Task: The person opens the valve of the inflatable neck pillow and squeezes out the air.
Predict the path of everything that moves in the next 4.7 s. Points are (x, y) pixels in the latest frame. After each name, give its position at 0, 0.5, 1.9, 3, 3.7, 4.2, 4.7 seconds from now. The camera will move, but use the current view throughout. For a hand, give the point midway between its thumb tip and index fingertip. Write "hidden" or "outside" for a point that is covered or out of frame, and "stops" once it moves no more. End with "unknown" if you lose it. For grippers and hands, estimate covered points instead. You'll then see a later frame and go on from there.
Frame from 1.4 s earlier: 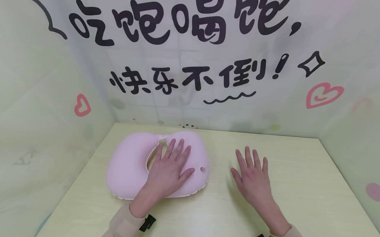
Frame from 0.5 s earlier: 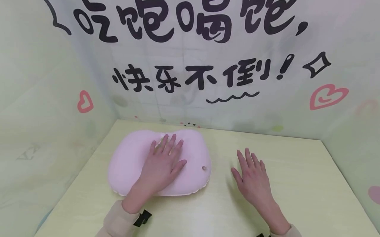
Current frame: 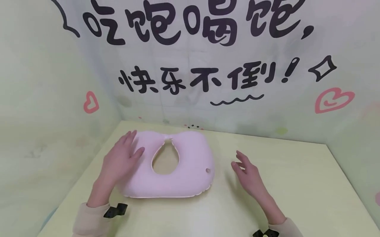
pink inflatable neck pillow: (164, 176) (163, 177) (214, 183) stops
left hand: (134, 139) (116, 147) (164, 156) (184, 161) (185, 161) unknown
right hand: (229, 156) (211, 158) (255, 168) (257, 182) stops

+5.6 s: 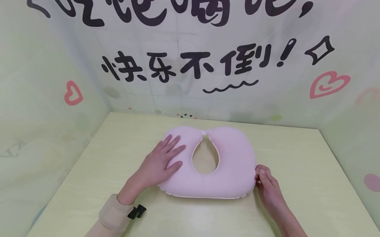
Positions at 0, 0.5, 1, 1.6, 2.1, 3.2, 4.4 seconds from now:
left hand: (178, 154) (177, 154) (177, 154) (178, 152) (185, 133) (195, 130) (193, 134)
right hand: (251, 173) (252, 173) (253, 174) (261, 160) (230, 134) (213, 133) (212, 138)

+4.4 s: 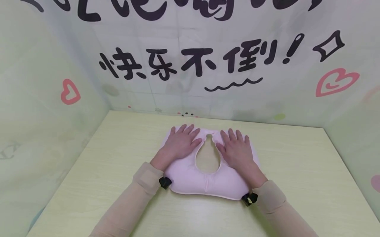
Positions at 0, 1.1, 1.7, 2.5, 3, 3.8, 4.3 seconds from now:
right hand: (214, 138) (222, 130) (215, 141) (214, 144) (214, 145) (223, 124) (218, 135)

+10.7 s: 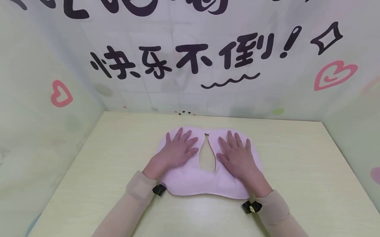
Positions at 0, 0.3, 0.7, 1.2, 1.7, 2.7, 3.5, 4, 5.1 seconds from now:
left hand: (192, 142) (194, 130) (195, 138) unknown
right hand: (214, 145) (214, 130) unknown

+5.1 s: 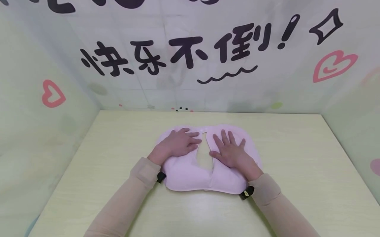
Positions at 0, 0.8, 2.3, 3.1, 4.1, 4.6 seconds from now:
left hand: (194, 143) (192, 147) (191, 158) (193, 166) (190, 173) unknown

